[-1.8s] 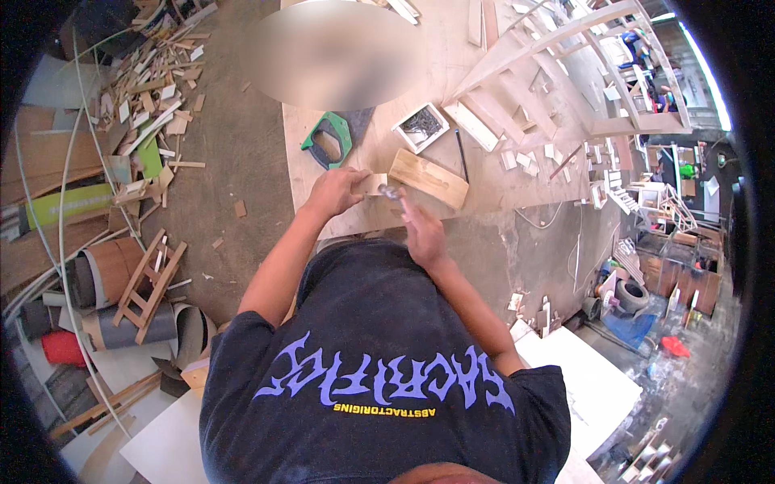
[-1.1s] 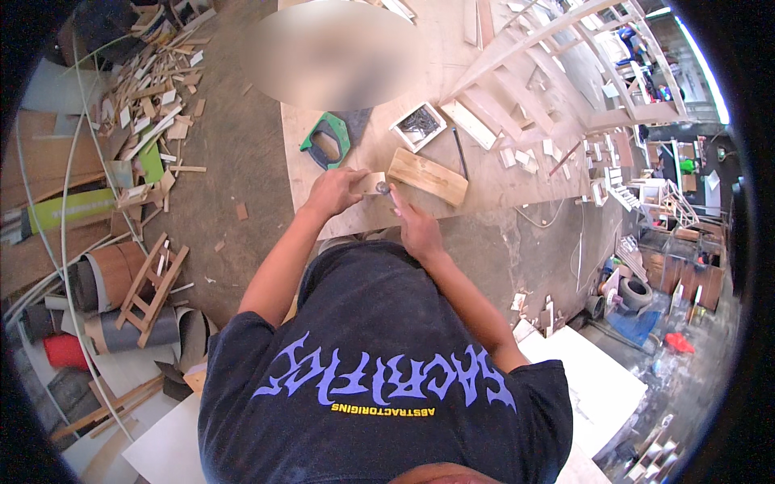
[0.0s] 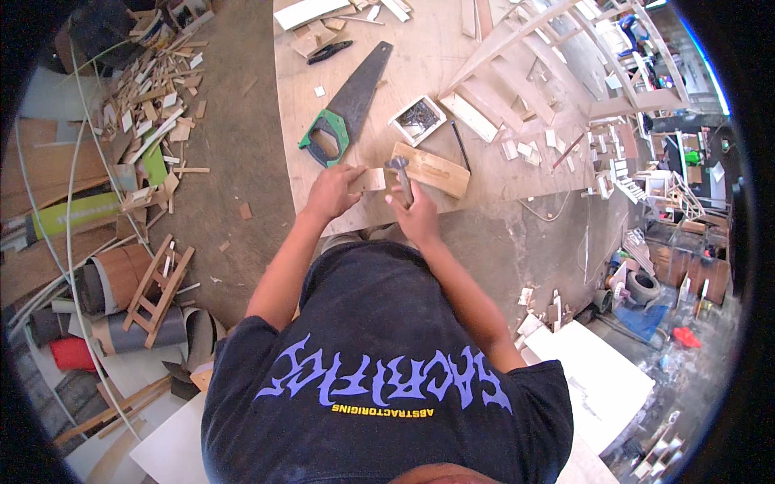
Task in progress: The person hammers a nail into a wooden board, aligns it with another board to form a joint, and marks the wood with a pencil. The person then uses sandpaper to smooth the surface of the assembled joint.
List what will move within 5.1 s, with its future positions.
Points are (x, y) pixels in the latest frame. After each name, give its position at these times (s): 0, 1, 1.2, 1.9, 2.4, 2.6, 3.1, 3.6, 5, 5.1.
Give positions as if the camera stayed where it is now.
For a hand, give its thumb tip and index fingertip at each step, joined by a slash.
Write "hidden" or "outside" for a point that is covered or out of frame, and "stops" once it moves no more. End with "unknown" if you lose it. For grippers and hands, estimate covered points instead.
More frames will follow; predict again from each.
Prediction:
claw hammer: (403, 178) (388, 171) (408, 162) (413, 116) (404, 119) (405, 120) (411, 120) (404, 119) (392, 127) (392, 127)
small U-shaped wooden assembly: (368, 180) (356, 183) stops
left hand: (357, 196)/(364, 167) (340, 203)/(329, 174) (342, 203)/(326, 173) (392, 143)/(386, 136) (392, 140)/(385, 135) (392, 138)/(387, 134) (391, 137)/(387, 135) (389, 136)/(385, 134) (393, 136)/(382, 131) (390, 134)/(379, 130)
right hand: (390, 196)/(401, 179) (373, 191)/(389, 178) (394, 174)/(403, 169) (416, 130)/(422, 120) (406, 134)/(411, 120) (410, 133)/(414, 122) (413, 136)/(420, 127) (405, 134)/(413, 121) (407, 129)/(404, 125) (404, 131)/(404, 126)

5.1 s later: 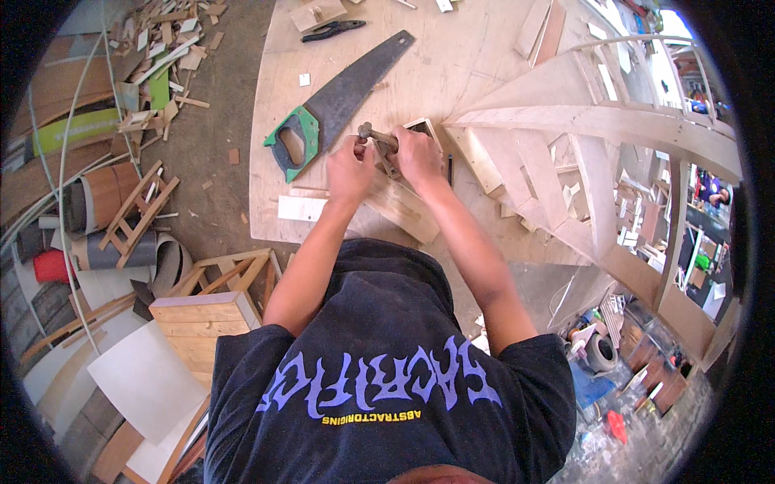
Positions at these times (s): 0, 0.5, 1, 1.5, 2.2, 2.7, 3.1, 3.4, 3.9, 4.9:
claw hammer: (381, 137) (432, 155) (431, 144) (415, 148) (419, 135) (403, 134) (437, 168) (405, 190) (347, 218) (320, 250)
small U-shaped wooden assembly: (303, 207) (303, 207) (303, 207) (303, 207) (303, 207) (303, 207) (303, 207) (303, 207) (309, 207) (317, 198)
small metal nail: hidden hidden hidden hidden hidden hidden (390, 181) (370, 204) (339, 219) (283, 247)
left hand: (372, 149)/(363, 140) (390, 165)/(395, 156) (386, 170)/(385, 162) (378, 163)/(376, 149) (381, 159)/(379, 149) (366, 158)/(370, 148) (377, 182)/(382, 175) (363, 203)/(366, 200) (274, 203)/(279, 205) (282, 250)/(284, 242)
right hand: (393, 146)/(397, 139) (403, 161)/(420, 164) (407, 152)/(419, 156) (410, 160)/(420, 159) (418, 145)/(428, 142) (415, 140)/(416, 134) (404, 178)/(418, 179) (370, 206)/(389, 206) (311, 225)/(334, 228) (287, 253)/(300, 257)

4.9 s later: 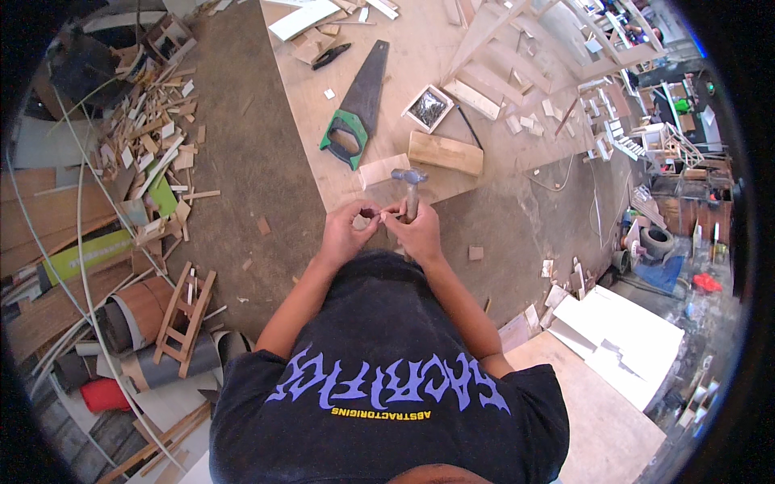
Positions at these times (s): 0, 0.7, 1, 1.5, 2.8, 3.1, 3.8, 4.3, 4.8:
claw hammer: (412, 197) (420, 185) (419, 192) (412, 195) (386, 187) stops
small metal nail: (378, 214) (363, 188) (362, 190) (363, 187) (368, 188) (367, 185) hidden hidden hidden
left hand: (377, 218)/(376, 209) (369, 185)/(368, 178) (368, 186)/(368, 179) (371, 184)/(362, 170) (373, 188)/(363, 184) (373, 186)/(363, 182) (377, 191)/(370, 168) (375, 191)/(375, 173) (377, 193)/(377, 173)
right hand: (385, 214)/(396, 217) (398, 200)/(411, 206) (398, 204)/(410, 212) (393, 209)/(405, 216) (390, 200)/(390, 173) (395, 197)/(397, 172) (397, 198)/(401, 175) (390, 197)/(391, 172) (393, 200)/(394, 173)

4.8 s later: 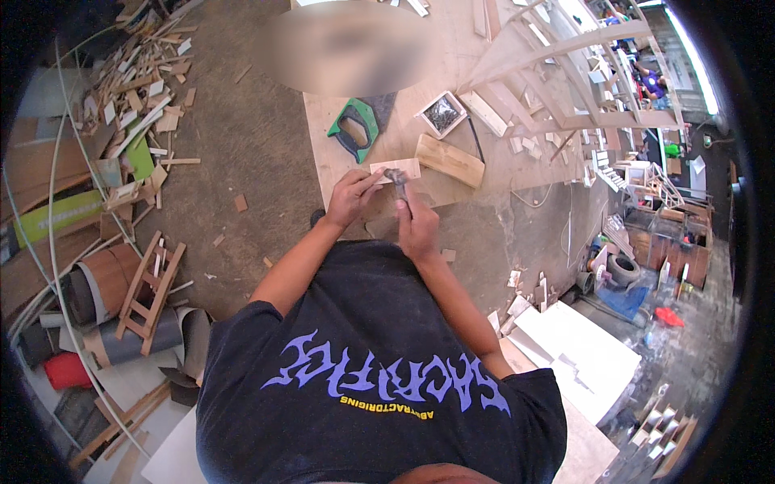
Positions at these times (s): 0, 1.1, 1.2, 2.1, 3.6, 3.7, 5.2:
claw hammer: (400, 188) (402, 176) (400, 174) (404, 166) (394, 174) (395, 174) (401, 190)
left hand: (378, 189)/(382, 170) (375, 180)/(379, 163) (374, 179)/(373, 161) (378, 173)/(377, 164) (379, 184)/(377, 156) stops
right hand: (399, 202)/(404, 175) (385, 185)/(395, 177) (384, 183)/(392, 177) (388, 177)/(397, 174) (387, 180)/(397, 170) (387, 180)/(397, 171) (400, 203)/(407, 181)

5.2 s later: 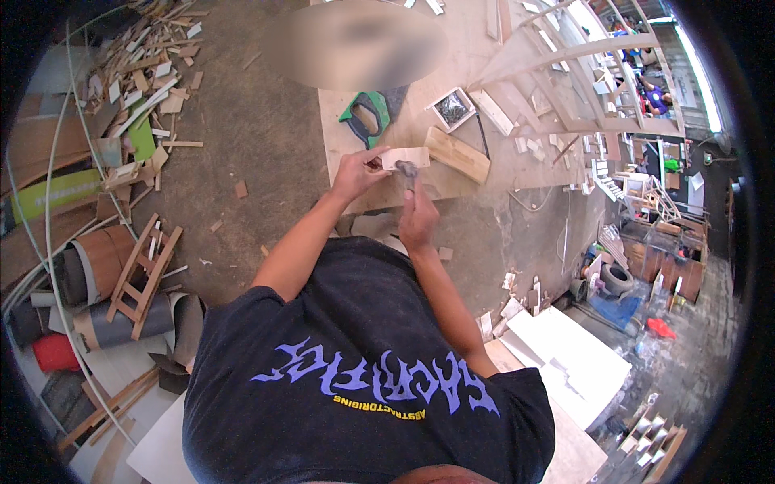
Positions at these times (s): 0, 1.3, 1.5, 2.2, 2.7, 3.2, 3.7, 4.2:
claw hammer: (409, 179) (416, 180) (418, 176) (401, 175) (432, 175) (422, 175) (426, 176) (434, 180)
right hand: (407, 192)/(416, 170) (412, 191)/(420, 171) (410, 189)/(416, 167) (404, 187)/(410, 166) (428, 190)/(436, 171) (424, 190)/(430, 170) (423, 188)/(429, 168) (435, 188)/(444, 172)

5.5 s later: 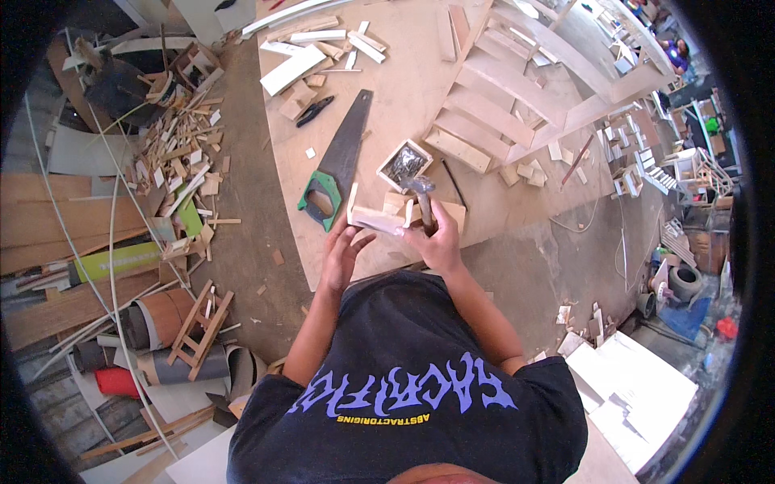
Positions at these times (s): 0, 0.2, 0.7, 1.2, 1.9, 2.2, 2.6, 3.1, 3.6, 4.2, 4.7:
claw hammer: (425, 204) (434, 207) (423, 194) (424, 189) (411, 209) (373, 219) (354, 233) (360, 259) (371, 242) (377, 238) (377, 238)
small U-shaped wooden assembly: (379, 218) (391, 217) (390, 220) (378, 218) (380, 233) (351, 246) (327, 255) (317, 263) (324, 261) (357, 262) (440, 242)
left hand: (350, 226)/(357, 207) (352, 220)/(370, 211) (371, 240)/(359, 218) (384, 253)/(365, 246) (392, 270)/(316, 210) (363, 284)/(305, 220) (334, 284)/(285, 235) (328, 286)/(295, 240) (334, 279)/(310, 237) (366, 285)/(346, 236) (443, 266)/(429, 210)
right hand: (400, 229)/(412, 197) (412, 229)/(420, 198) (415, 216)/(410, 193) (414, 206)/(404, 184) (401, 220)/(393, 204) (374, 233)/(366, 216) (358, 235)/(355, 228) (362, 260)/(366, 250) (377, 256)/(379, 234) (409, 269)/(414, 253) (489, 212)/(500, 203)

